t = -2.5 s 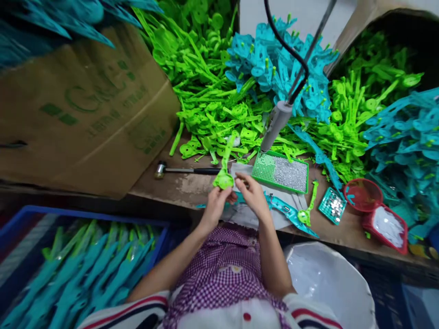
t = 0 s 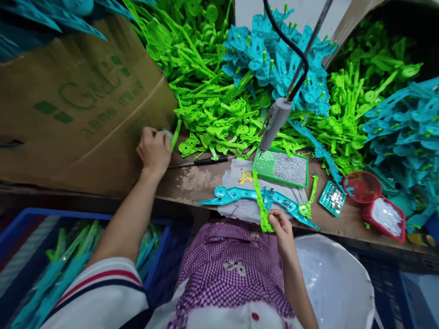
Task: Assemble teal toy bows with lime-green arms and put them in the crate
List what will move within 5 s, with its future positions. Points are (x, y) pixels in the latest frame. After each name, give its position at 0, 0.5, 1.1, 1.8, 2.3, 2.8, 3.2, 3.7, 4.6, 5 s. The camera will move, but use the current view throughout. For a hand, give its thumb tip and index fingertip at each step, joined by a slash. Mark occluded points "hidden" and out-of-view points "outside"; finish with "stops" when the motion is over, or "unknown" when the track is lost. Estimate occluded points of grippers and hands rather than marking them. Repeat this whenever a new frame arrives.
lime-green bow arm base: (261, 205) (253, 208) (263, 201) (208, 191) (209, 189) (207, 190) (206, 190) (208, 190) (221, 192) (221, 193)
teal toy bow body: (265, 198) (265, 198) (266, 199) (266, 199) (266, 200) (268, 199) (268, 199) (268, 199) (276, 203) (274, 204)
small crumpled white plastic bag: (167, 138) (171, 133) (175, 129) stops
left hand: (173, 139)/(172, 138) (181, 131)/(176, 125) (224, 203)/(224, 197) (221, 208)/(208, 199) (224, 211)/(210, 204) (223, 211)/(210, 202) (224, 211)/(219, 196) (223, 204)/(222, 197) (220, 214)/(219, 202) (236, 234)/(235, 240)
right hand: (269, 216)/(267, 214) (265, 221)/(262, 217) (277, 211)/(273, 210) (222, 189)/(223, 190) (220, 191)/(224, 191) (221, 191)/(224, 192) (222, 192)/(222, 192) (242, 199)/(239, 191) (253, 215)/(249, 201) (257, 208)/(254, 200)

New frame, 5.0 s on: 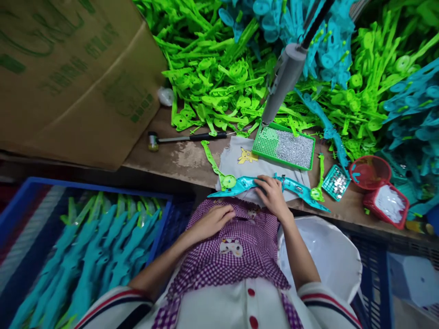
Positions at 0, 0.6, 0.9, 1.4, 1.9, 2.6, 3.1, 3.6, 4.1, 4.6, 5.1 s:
lime-green bow arm base: (218, 170) (218, 170) (218, 170) (209, 163) (212, 162) (224, 173) (223, 175) (222, 174) (216, 160) (222, 173) (222, 174)
left hand: (234, 212)/(234, 217) (217, 145)/(215, 142) (185, 184)/(188, 185) (216, 187)/(214, 185) (211, 169)/(207, 160) (210, 154)/(216, 151) stops
right hand: (257, 188)/(254, 180) (261, 182)/(256, 177) (267, 177)/(262, 172) (207, 185)/(209, 175) (213, 170)/(219, 172) (214, 154)/(217, 157) (210, 155)/(216, 156) (214, 153)/(219, 158) (210, 166)/(210, 165) (216, 166)/(216, 168) (218, 171)/(224, 173)

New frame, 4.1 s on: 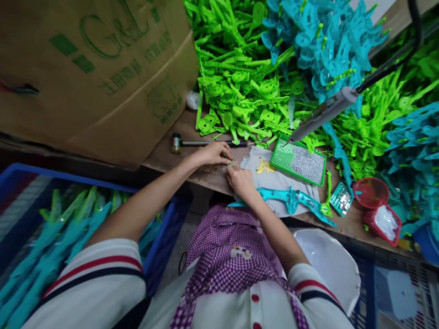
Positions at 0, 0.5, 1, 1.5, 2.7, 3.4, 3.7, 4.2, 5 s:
lime-green bow arm base: (233, 167) (239, 181) (238, 182) (239, 183) (232, 168) (235, 177) (233, 174) (233, 174) (236, 179)
left hand: (230, 163)/(232, 160) (230, 163)/(232, 161) (230, 162)/(232, 161) (230, 163)/(232, 161) (244, 185)/(243, 184) (242, 185)/(248, 185) (237, 186)/(251, 192) (238, 185)/(251, 193) (242, 193)/(258, 196)
right hand: (229, 173)/(228, 172) (238, 175)/(235, 176) (236, 179)/(241, 181) (236, 179)/(240, 180) (250, 186)/(248, 183) (259, 195)/(255, 193) (260, 198)/(255, 193) (267, 193)/(265, 193) (264, 194)/(262, 195)

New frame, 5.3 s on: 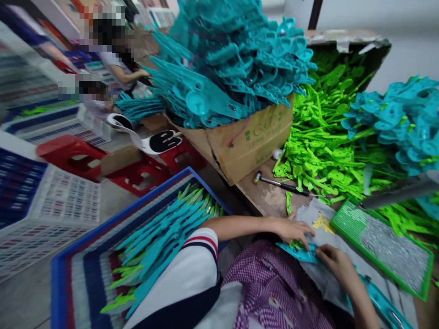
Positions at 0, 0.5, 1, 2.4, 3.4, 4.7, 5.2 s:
lime-green bow arm base: (292, 221) (288, 213) (289, 214) (289, 213) (293, 213) (293, 225) (293, 225)
teal toy bow body: (357, 283) (351, 274) (352, 276) (355, 274) (360, 279) (356, 276) (361, 279)
translucent plastic arm insert: (367, 178) (367, 178) (367, 178) (367, 178) (367, 178) (367, 178) (342, 182)
left hand: (291, 235)/(307, 248) (286, 230)/(305, 247) (289, 230)/(308, 248) (309, 247)/(307, 249) (310, 234)/(311, 232) (320, 191)/(323, 188) unknown
right hand: (314, 246)/(314, 252) (329, 254)/(328, 255) (333, 257)/(331, 258) (317, 246)/(316, 249) (343, 272)/(343, 265) (371, 261)/(365, 254) (364, 267)/(357, 259)

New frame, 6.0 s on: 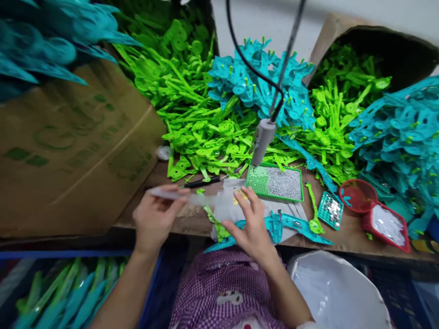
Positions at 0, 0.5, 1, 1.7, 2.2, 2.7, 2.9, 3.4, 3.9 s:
lime-green bow arm base: (217, 225) (217, 225) (212, 216) (216, 215) (216, 217) (216, 217) (215, 215) (215, 217) (212, 212)
translucent plastic arm insert: (177, 195) (183, 222) (195, 219) (202, 214) (204, 215) (206, 215) (203, 214) (208, 215) (210, 221)
left hand: (191, 193)/(179, 183) (190, 224)/(186, 212) (197, 223)/(193, 210) (203, 216)/(200, 205) (205, 216)/(202, 206) (209, 218)/(204, 208) (207, 218)/(201, 209) (210, 218)/(203, 201) (206, 208)/(209, 200)
right hand: (219, 227)/(224, 198) (227, 232)/(225, 215) (207, 210)/(211, 206) (208, 207)/(212, 206) (208, 207)/(212, 206) (208, 207)/(211, 207) (208, 206)/(211, 207) (208, 206)/(211, 206) (208, 206)/(205, 200)

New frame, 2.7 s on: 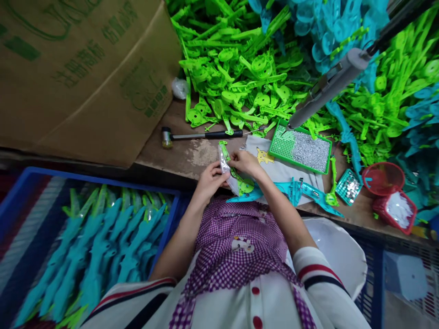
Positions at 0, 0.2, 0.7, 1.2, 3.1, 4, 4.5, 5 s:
lime-green bow arm base: (235, 174) (234, 172) (235, 173) (232, 168) (227, 157) (222, 158) (230, 177) (231, 176)
translucent plastic arm insert: (227, 170) (225, 168) (228, 170) (231, 176) (233, 180) (220, 156) (225, 175) (227, 177)
lime-green bow arm cover: hidden hidden hidden hidden hidden (226, 166) (232, 175) (233, 175)
left hand: (231, 174)/(224, 163) (229, 173)/(221, 163) (231, 174)/(223, 156) (228, 163)/(230, 156) unknown
right hand: (228, 162)/(231, 163) (229, 162)/(231, 163) (229, 161)/(231, 162) (230, 161)/(225, 155) (222, 169)/(213, 161) (231, 183)/(226, 173) (242, 182)/(236, 180) (243, 180)/(236, 179)

